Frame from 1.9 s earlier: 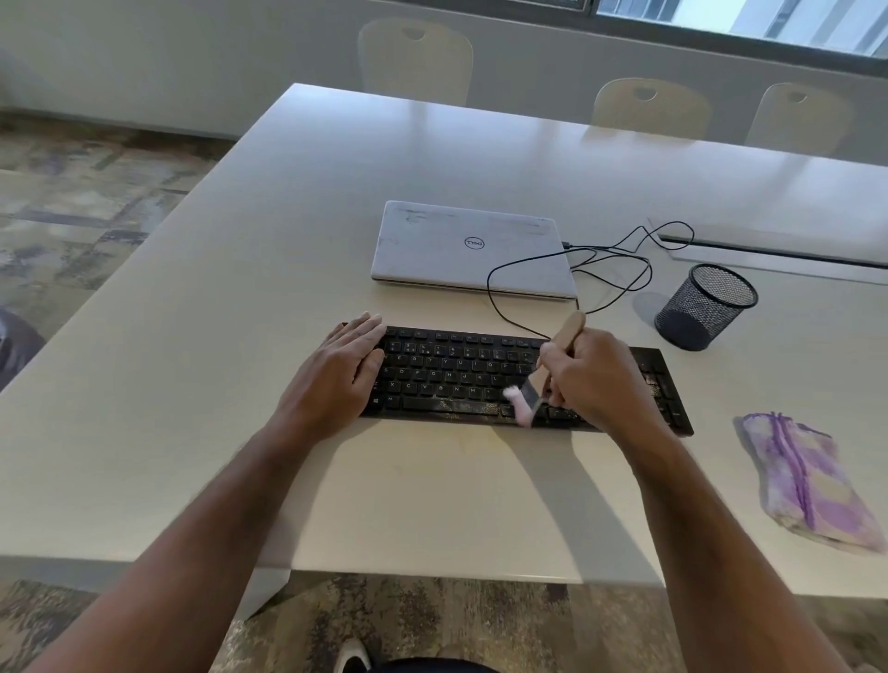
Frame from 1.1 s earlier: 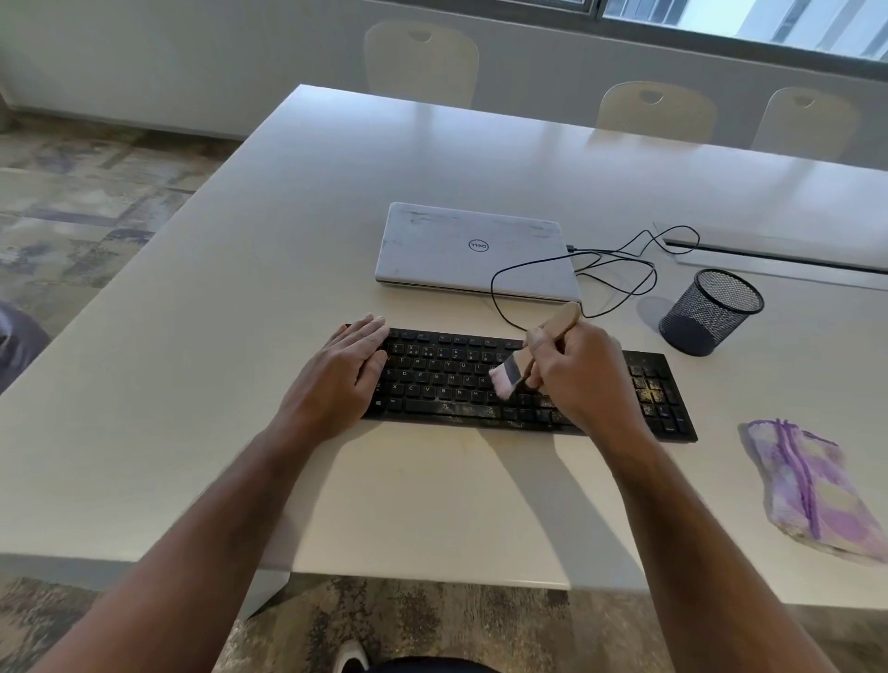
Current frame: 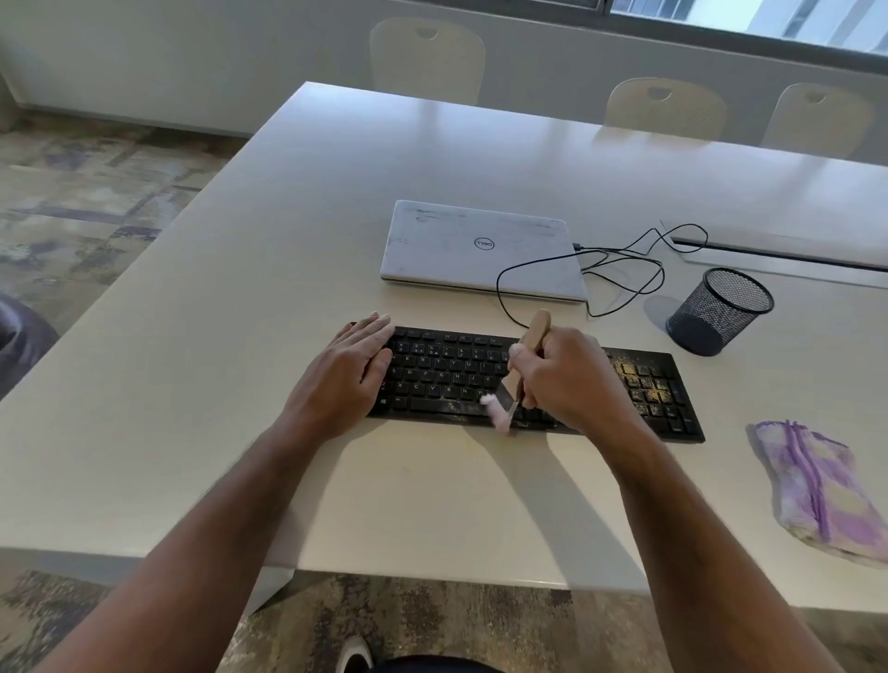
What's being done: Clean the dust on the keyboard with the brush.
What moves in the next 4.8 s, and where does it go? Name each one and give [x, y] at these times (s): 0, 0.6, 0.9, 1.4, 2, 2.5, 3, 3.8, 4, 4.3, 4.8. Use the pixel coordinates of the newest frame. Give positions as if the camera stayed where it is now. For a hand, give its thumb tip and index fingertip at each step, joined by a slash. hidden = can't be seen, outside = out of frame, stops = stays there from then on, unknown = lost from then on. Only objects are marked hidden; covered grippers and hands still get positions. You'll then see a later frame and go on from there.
wooden-handled brush with pink bristles: [518, 372] [501, 371] [488, 360] [468, 343] [461, 345] [501, 355] [467, 344] [505, 371] [494, 356] [448, 369] [543, 353]
left hand: [384, 350]/[389, 322] [383, 350]/[390, 323] [384, 351]/[388, 323] [384, 351]/[388, 323] [382, 352]/[388, 324] [365, 361]/[386, 324] stops
right hand: [515, 343]/[522, 374] [499, 342]/[508, 373] [483, 337]/[491, 367] [465, 320]/[465, 341] [457, 326]/[463, 350] [487, 350]/[506, 365] [459, 336]/[463, 355] [488, 358]/[519, 373] [478, 348]/[502, 367] [442, 365]/[454, 378] [535, 351]/[541, 366]

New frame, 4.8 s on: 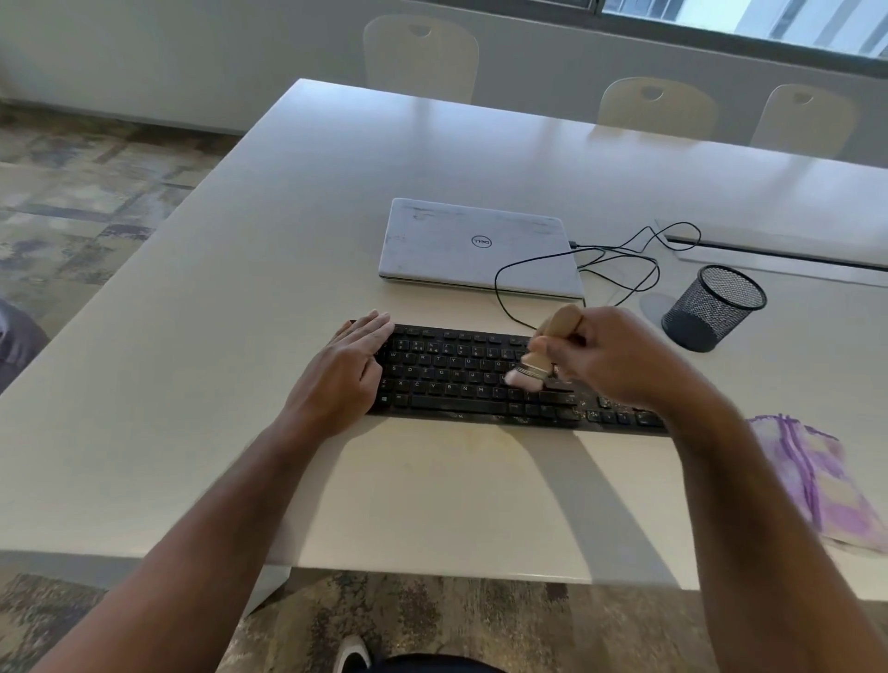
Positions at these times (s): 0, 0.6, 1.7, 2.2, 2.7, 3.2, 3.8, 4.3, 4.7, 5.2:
wooden-handled brush with pink bristles: [544, 350] [572, 360] [563, 339] [554, 344] [568, 376] [560, 377] [516, 372] [421, 365] [402, 415] [469, 440]
right hand: [535, 348]/[542, 362] [562, 353]/[568, 367] [556, 322]/[567, 345] [547, 338]/[555, 354] [570, 348]/[581, 383] [558, 352]/[572, 390] [506, 359]/[516, 378] [412, 358]/[431, 378] [397, 411]/[398, 421] [475, 472]/[465, 441]

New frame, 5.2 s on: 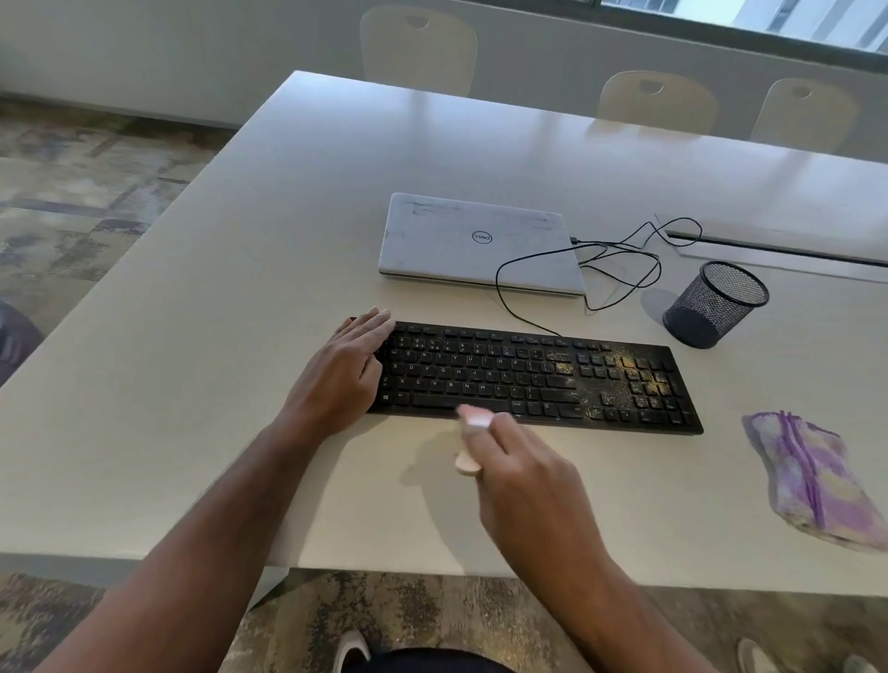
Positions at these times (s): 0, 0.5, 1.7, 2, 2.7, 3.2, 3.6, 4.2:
wooden-handled brush with pink bristles: [472, 438] [426, 435] [471, 371] [444, 361] [489, 358] [483, 367] [456, 337] [440, 333]
right hand: [478, 471]/[468, 440] [432, 452]/[420, 431] [467, 353]/[480, 378] [438, 342]/[446, 364] [489, 349]/[483, 359] [474, 358]/[490, 374] [454, 317]/[460, 348] [438, 312]/[443, 347]

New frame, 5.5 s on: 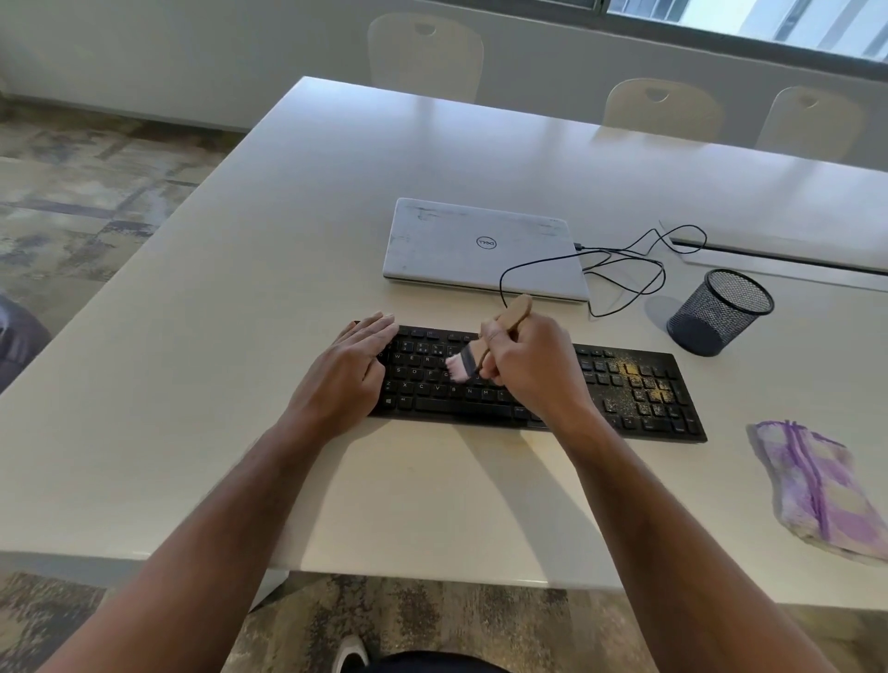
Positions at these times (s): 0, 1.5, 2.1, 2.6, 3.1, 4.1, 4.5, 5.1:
wooden-handled brush with pink bristles: [487, 341] [522, 368] [534, 366] [550, 353] [553, 352] [568, 388] [438, 380] [495, 384]
right hand: [483, 321]/[482, 351] [524, 337]/[526, 369] [536, 338]/[534, 369] [551, 330]/[548, 363] [551, 328]/[549, 358] [564, 362]/[567, 397] [428, 382]/[426, 394] [484, 384]/[473, 391]

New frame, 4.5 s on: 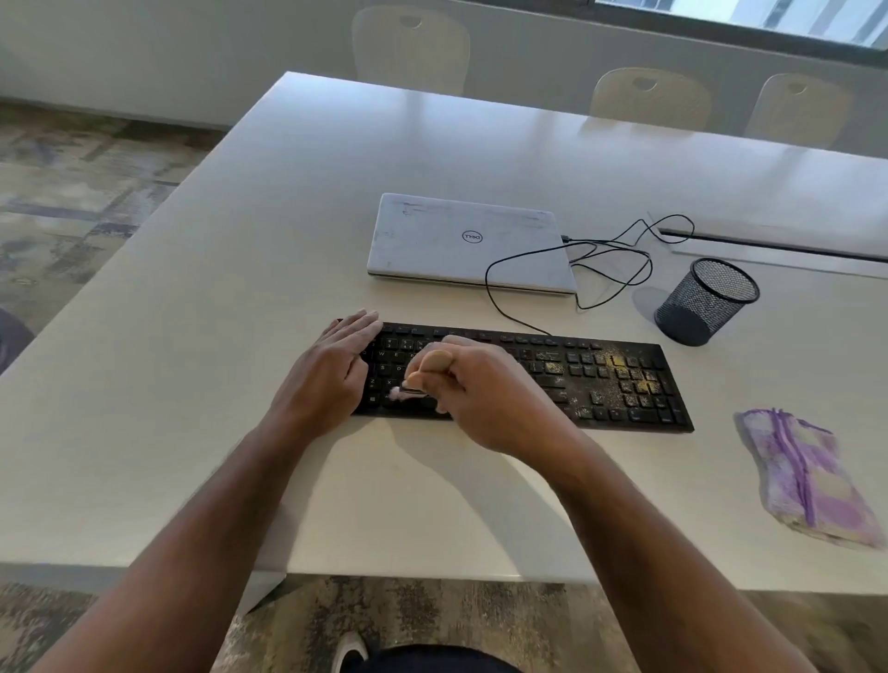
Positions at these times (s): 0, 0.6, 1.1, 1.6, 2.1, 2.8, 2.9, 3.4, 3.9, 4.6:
wooden-handled brush with pink bristles: [420, 376] [477, 379] [471, 418] [498, 410] [400, 429] [404, 390] [406, 382] [430, 369] [503, 367] [534, 381]
right hand: [409, 378]/[408, 391] [465, 379]/[455, 387] [463, 413]/[456, 415] [495, 407]/[481, 407] [398, 435]/[388, 412] [401, 373]/[425, 407] [404, 369]/[426, 405] [426, 352]/[440, 381] [495, 352]/[504, 376] [529, 362]/[552, 400]

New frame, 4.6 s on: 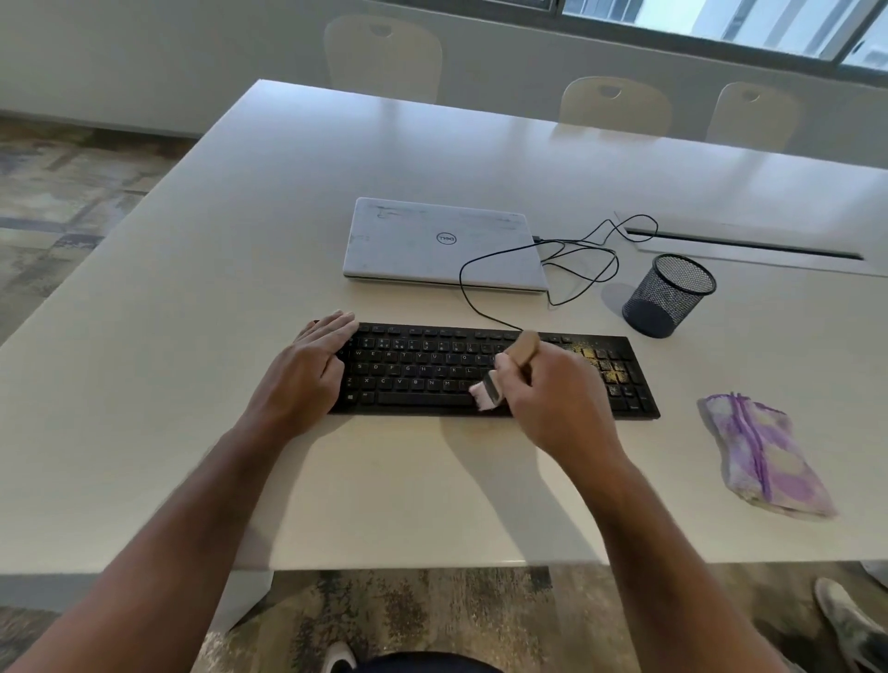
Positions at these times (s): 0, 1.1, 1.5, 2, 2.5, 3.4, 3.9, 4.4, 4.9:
wooden-handled brush with pink bristles: [505, 372] [538, 312] [505, 302] [517, 299] [531, 296] [529, 295] [526, 285] [515, 302] [529, 298]
left hand: [327, 357]/[350, 322] [429, 353]/[422, 316] stops
right hand: [500, 354]/[522, 389] [530, 308]/[532, 320] [500, 299]/[504, 314] [510, 294]/[511, 306] [525, 289]/[524, 300] [522, 286]/[523, 299] [523, 271]/[527, 293] [511, 285]/[516, 310] [527, 281]/[532, 309]

